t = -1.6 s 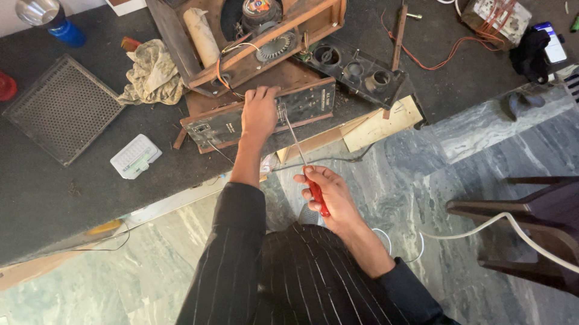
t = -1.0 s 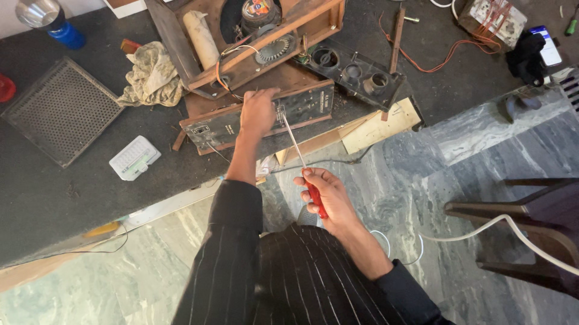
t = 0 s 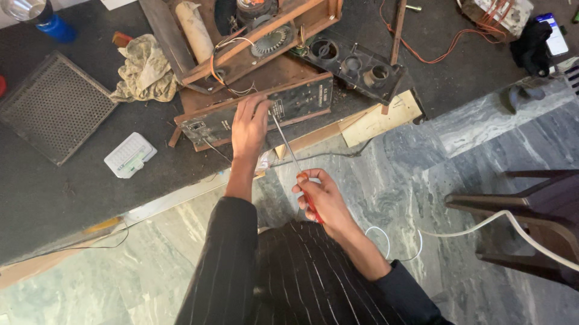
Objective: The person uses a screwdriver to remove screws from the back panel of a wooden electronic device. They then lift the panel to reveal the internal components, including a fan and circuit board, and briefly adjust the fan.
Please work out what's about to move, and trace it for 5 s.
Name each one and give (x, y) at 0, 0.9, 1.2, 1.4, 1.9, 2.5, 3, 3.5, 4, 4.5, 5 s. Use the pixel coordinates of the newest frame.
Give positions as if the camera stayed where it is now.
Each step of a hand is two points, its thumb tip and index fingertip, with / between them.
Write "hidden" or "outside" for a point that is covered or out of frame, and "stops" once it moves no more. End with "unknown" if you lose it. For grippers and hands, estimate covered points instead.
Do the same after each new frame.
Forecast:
red-handled screwdriver: (299, 172) (319, 171) (324, 174) (322, 175) (321, 173) (314, 176) (310, 181) (311, 186) (315, 194) (314, 198) (311, 200)
left hand: (265, 112)/(269, 102) (268, 126)/(275, 98) (279, 126)/(275, 100) (281, 126)/(276, 100) (282, 125)/(280, 102) (274, 126)/(273, 118) (271, 130)/(275, 123) (266, 139)/(270, 131) (266, 139)/(275, 140) (267, 145)/(275, 147) (268, 144)/(271, 149)
right hand: (301, 179)/(302, 177) (319, 184)/(322, 180) (323, 185)/(325, 182) (322, 186)/(324, 184) (321, 182)/(322, 180) (315, 186)/(316, 182) (312, 193)/(314, 187) (314, 198)/(315, 192) (318, 205)/(319, 200) (317, 210)/(318, 204) (314, 211)/(313, 205)

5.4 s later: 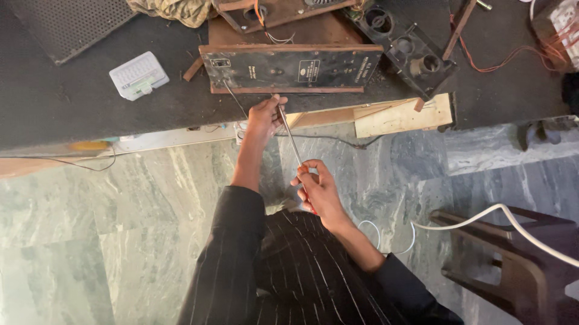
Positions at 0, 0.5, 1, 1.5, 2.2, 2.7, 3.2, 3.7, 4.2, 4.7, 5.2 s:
red-handled screwdriver: (300, 163) (286, 154) (273, 154) (263, 153) (260, 151) (259, 148) (255, 142) (256, 141) (256, 138) stops
left hand: (277, 96)/(284, 100) (277, 95)/(284, 98) (263, 94)/(270, 97) (254, 96)/(263, 98) (252, 92)/(264, 94) (254, 96)/(265, 95) (254, 95)/(261, 93) (254, 96)/(263, 97) (254, 101)/(261, 98) (256, 99)/(263, 99) (253, 102)/(259, 100)
right hand: (299, 172)/(301, 170) (285, 163)/(285, 160) (272, 162)/(274, 160) (261, 163)/(263, 160) (260, 158)/(260, 155) (257, 153)/(261, 152) (256, 148)/(251, 149) stops

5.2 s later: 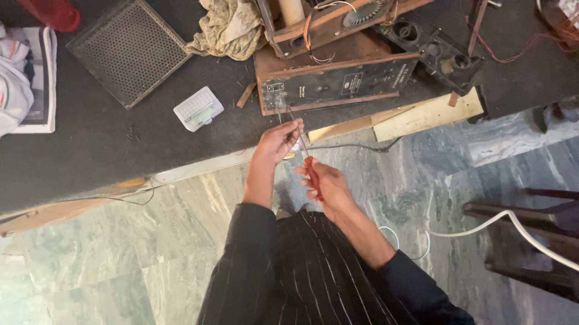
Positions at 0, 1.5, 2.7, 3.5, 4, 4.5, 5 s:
right hand: (316, 162)/(307, 165) (310, 162)/(311, 165) (307, 161)/(305, 167) (301, 160)/(308, 165) (307, 154)/(305, 157) (311, 152)/(306, 154) (305, 156)/(301, 162)

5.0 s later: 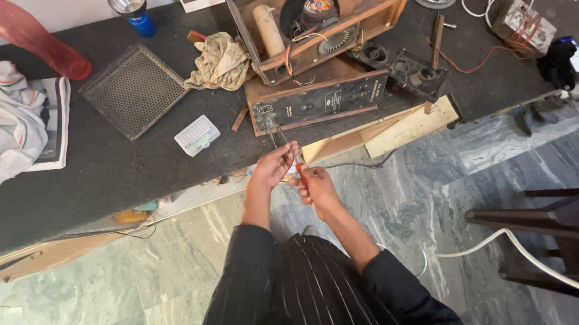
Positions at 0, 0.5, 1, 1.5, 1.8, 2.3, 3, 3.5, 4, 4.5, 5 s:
red-handled screwdriver: (298, 163) (300, 166) (297, 168) (298, 169) (298, 169) (301, 168) (297, 169) (296, 168) (299, 168) (295, 171) (292, 184)
right hand: (302, 165)/(300, 172) (304, 167)/(299, 171) (301, 168)/(295, 173) (297, 177)/(302, 176) (300, 174)/(303, 176) (304, 168)/(301, 173) (298, 176)/(302, 175) (299, 168)/(294, 175) (309, 172)/(301, 175) (304, 174)/(297, 178) (289, 191)/(291, 196)

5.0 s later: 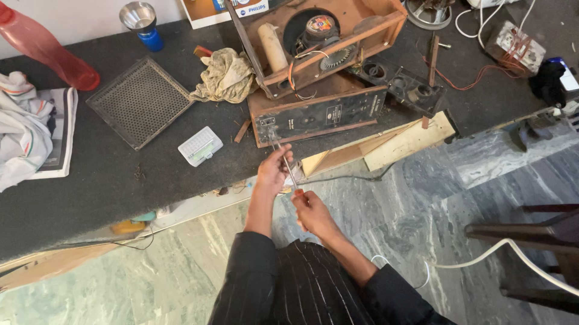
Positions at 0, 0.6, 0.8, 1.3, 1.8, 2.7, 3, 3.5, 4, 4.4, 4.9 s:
red-handled screwdriver: (296, 188) (279, 178) (272, 170) (261, 150) (261, 144) (245, 143) (232, 141) (222, 135) stops
left hand: (282, 150)/(289, 148) (266, 150)/(271, 147) (267, 153)/(270, 146) (264, 151)/(265, 146) (268, 152)/(260, 143) (251, 153)/(243, 149) (243, 159)/(237, 155) (239, 140)/(237, 136) (255, 126)/(255, 121) (279, 126)/(274, 121) (304, 131)/(300, 128)
right hand: (293, 196)/(295, 201) (282, 190)/(280, 189) (274, 184)/(274, 184) (265, 174)/(265, 164) (266, 169)/(259, 157) (257, 168)/(249, 157) (251, 166)/(246, 153) (248, 154)/(245, 140) (263, 140)/(261, 130) (287, 139)/(284, 130) (310, 146)/(307, 135)

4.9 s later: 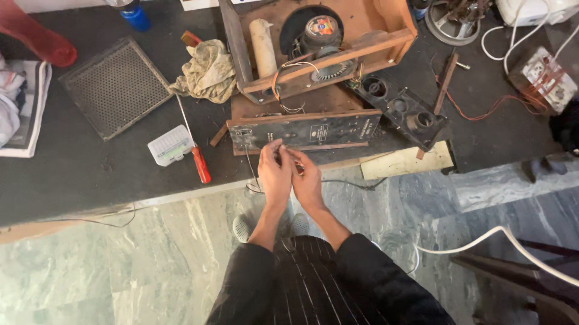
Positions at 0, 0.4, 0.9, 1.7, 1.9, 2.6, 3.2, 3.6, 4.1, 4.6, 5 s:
left hand: (282, 148)/(279, 142) (290, 155)/(288, 149) (280, 159)/(278, 153) (279, 150)/(280, 146) (279, 149)/(280, 145) (290, 144)/(291, 140) (293, 148)/(292, 145) (292, 151)/(292, 148) (294, 154)/(293, 150) stops
right hand: (289, 161)/(288, 149) (294, 167)/(294, 154) (286, 171)/(287, 158) (284, 163)/(288, 151) (285, 162)/(288, 150) (294, 156)/(307, 141) (295, 162)/(311, 146) (296, 162)/(302, 151) (298, 166)/(304, 155) (304, 170)/(316, 154) (304, 169)/(313, 154)

